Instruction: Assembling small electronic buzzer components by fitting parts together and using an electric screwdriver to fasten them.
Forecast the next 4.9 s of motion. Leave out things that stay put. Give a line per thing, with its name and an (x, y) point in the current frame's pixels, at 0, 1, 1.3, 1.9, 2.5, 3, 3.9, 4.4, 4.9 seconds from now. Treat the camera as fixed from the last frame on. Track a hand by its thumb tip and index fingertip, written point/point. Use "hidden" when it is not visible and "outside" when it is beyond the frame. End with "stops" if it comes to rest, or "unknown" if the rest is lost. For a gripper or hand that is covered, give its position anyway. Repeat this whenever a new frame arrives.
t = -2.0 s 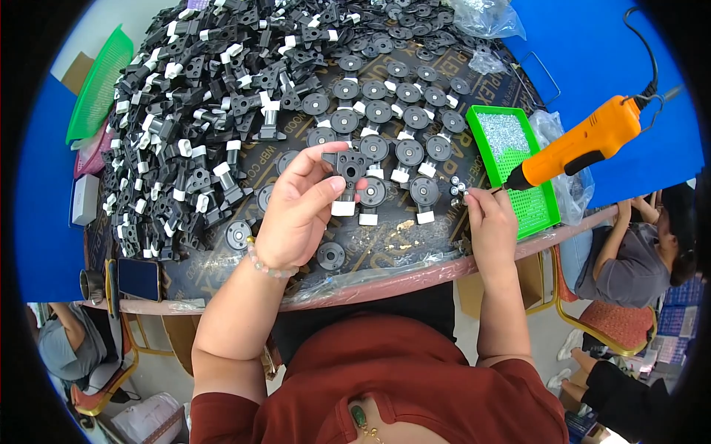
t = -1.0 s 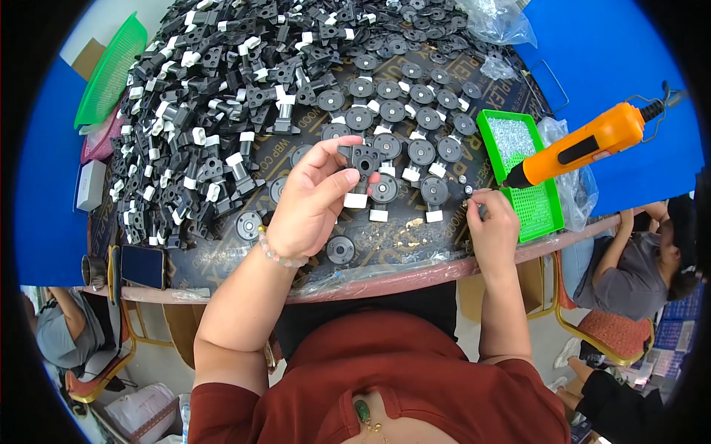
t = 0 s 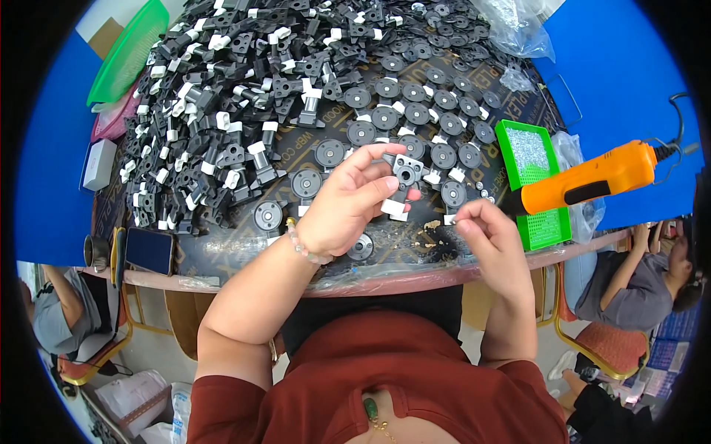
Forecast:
black bracket with white end: (402, 182) (364, 153) (366, 155) (372, 160) (372, 162) (378, 164) (385, 183) (386, 186) (389, 187)
black round disc: (360, 246) (360, 246) (362, 250) (368, 250) (366, 246) (391, 242) (393, 163) (394, 163) (398, 166)
small round metal insert: (453, 221) hidden hidden (377, 154) (375, 155) (381, 160) hidden hidden hidden
left hand: (395, 181)/(403, 149) (372, 147)/(371, 131) (371, 151)/(372, 133) (356, 141)/(374, 132) (358, 145)/(376, 133) (366, 151)/(379, 136) (371, 153)/(391, 144) (372, 157)/(391, 142) (377, 160)/(398, 142)
right hand: (460, 224)/(457, 225) (381, 239)/(386, 218) (364, 265)/(365, 235) (385, 261)/(379, 250) (391, 259)/(380, 243) (402, 260)/(401, 247) (389, 187)/(389, 145) (397, 187)/(396, 147) (406, 188)/(405, 151)

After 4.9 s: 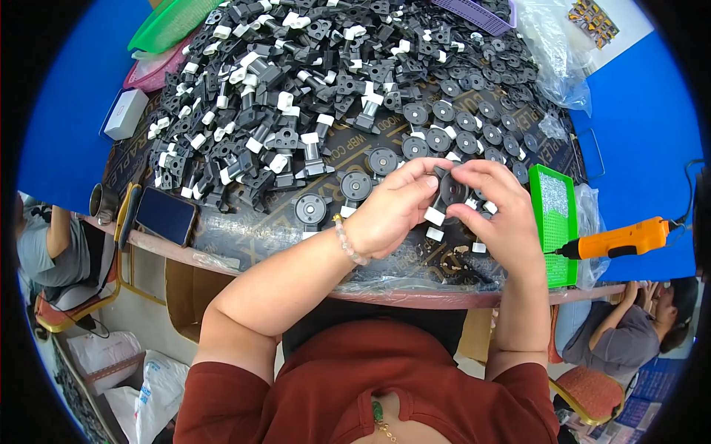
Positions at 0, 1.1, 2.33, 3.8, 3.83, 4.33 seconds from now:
black bracket with white end: (439, 206) (411, 252) (421, 270) (459, 272) stops
black round disc: (451, 189) (418, 234) (420, 250) (465, 254) stops
orange electric screwdriver: (620, 240) (620, 240) (629, 263) (593, 224) stops
left hand: (433, 179)/(452, 166) (311, 220)/(308, 206) (409, 266)/(428, 231) (444, 255)/(455, 236) (444, 256)/(456, 237) (441, 250)/(453, 237)
right hand: (452, 211)/(460, 177) (421, 252)/(416, 222) (592, 267)/(616, 223) (544, 224)/(535, 205) (545, 235)/(537, 214) (557, 209)/(549, 198)

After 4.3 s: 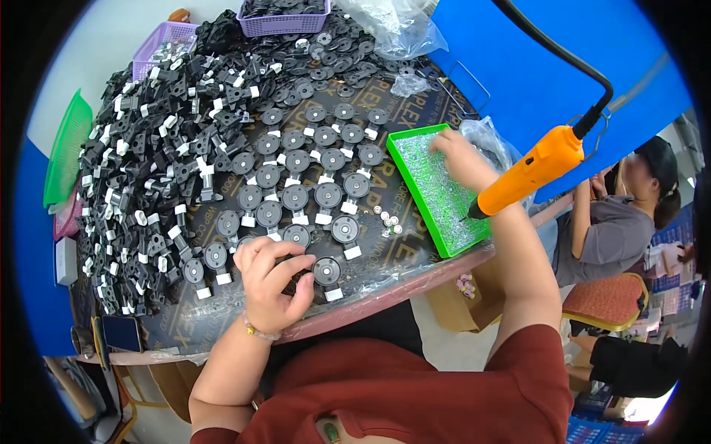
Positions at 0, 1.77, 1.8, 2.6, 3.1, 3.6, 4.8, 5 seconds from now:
orange electric screwdriver: (530, 172) (234, 138) (238, 139) (277, 128) (292, 127) (289, 126) (521, 164) (509, 156)
green tray of screws: (441, 188) (446, 174) (446, 175) (468, 187) (466, 189) (445, 187) (425, 191) (425, 191)
left hand: (307, 278)/(308, 262) (286, 214)/(294, 189) (290, 216)/(298, 191) (295, 218)/(308, 192) (298, 223)/(312, 196) (291, 222)/(314, 195) (333, 289)/(324, 261) (334, 289)/(326, 260)
right hand: (450, 162)/(435, 156) (442, 249)/(447, 245) (442, 250)/(447, 246) (497, 236)/(503, 228) (498, 245)/(505, 235) (439, 259)/(448, 257) (487, 176)/(492, 145) (475, 156)/(479, 141)

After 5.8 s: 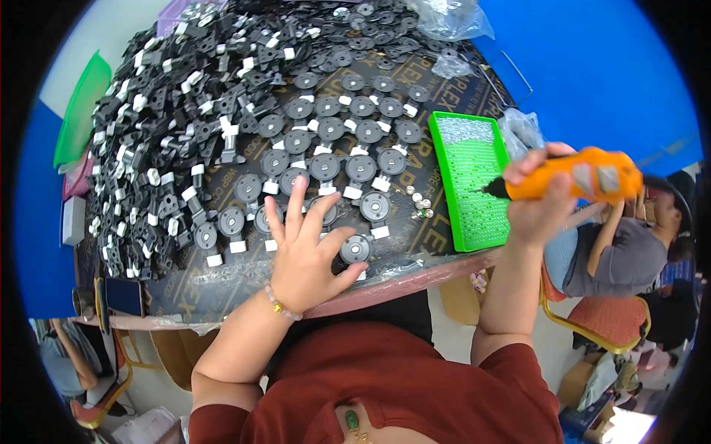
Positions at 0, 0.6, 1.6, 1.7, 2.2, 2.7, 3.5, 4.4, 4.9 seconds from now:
orange electric screwdriver: (567, 179) (459, 219) (545, 157) (541, 157) (538, 157) (482, 236) (468, 241) (455, 223) (431, 215)
right hand: (563, 179)/(550, 146) (444, 265)/(414, 185) (531, 148)/(523, 134) (530, 146)/(522, 134) (522, 147)/(520, 135) (483, 295)/(436, 196) (474, 308)/(422, 203) (448, 286)/(409, 194) (378, 256)/(371, 203)

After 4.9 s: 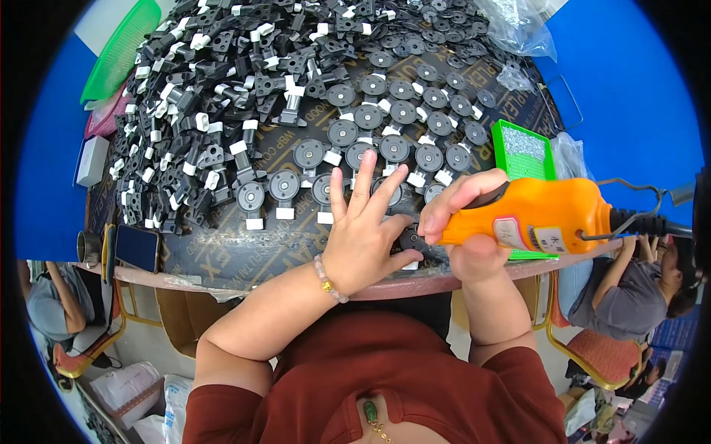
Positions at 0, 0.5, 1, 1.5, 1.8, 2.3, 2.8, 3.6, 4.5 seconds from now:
orange electric screwdriver: (524, 218) (600, 183) (589, 181) (598, 188) (592, 250) (540, 244) (534, 248) (601, 246) (589, 192)
disc and bracket assembly with white end: (388, 193) (388, 193) (388, 193) (388, 193) (388, 193) (388, 193) (388, 193) (388, 193) (387, 217)
left hand: (410, 255)/(405, 229) (409, 255)/(403, 224) (406, 253)/(398, 221) (408, 252)/(400, 220) (405, 253)/(404, 220) (407, 252)/(404, 221) (409, 252)/(404, 222) (199, 344)/(179, 305) (384, 231)/(389, 213)
right hand: (481, 247)/(459, 195) (587, 173)/(578, 155) (577, 166)/(574, 159) (593, 178)/(585, 163) (593, 280)/(562, 205) (527, 285)/(488, 208) (488, 287)/(461, 217) (613, 270)/(593, 206) (580, 185)/(572, 166)

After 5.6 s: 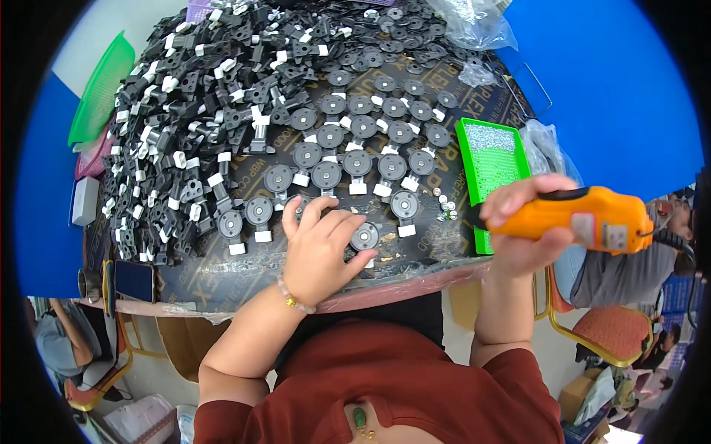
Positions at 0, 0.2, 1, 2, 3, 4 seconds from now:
orange electric screwdriver: (567, 218) (506, 213) (456, 195) (555, 165) (471, 190) (561, 159)
right hand: (571, 243)/(535, 176) (487, 251)/(443, 181) (396, 229)/(396, 184) (540, 151)/(534, 144) (426, 225)/(401, 170) (548, 152)/(538, 139)

